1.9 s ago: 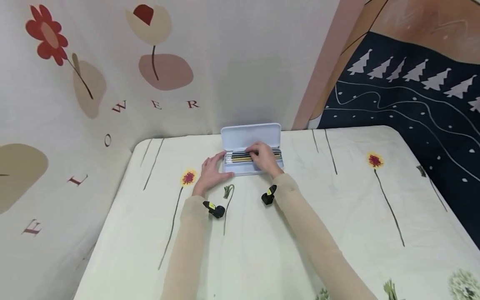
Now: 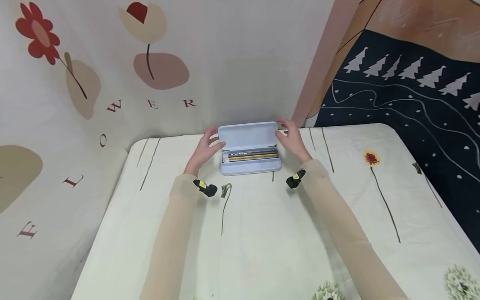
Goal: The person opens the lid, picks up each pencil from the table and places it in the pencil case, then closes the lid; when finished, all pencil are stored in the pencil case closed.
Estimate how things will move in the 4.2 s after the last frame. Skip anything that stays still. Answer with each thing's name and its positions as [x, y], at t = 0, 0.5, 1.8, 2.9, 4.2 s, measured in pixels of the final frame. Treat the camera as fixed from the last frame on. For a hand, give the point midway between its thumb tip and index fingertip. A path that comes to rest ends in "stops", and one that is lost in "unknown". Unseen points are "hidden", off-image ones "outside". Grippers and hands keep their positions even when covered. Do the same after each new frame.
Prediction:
light blue pencil case: [250, 149] [250, 150] [251, 160] stops
left hand: [213, 134] [213, 135] [217, 155] [222, 158] [222, 156]
right hand: [270, 125] [269, 129] [270, 150] [253, 163] [246, 162]

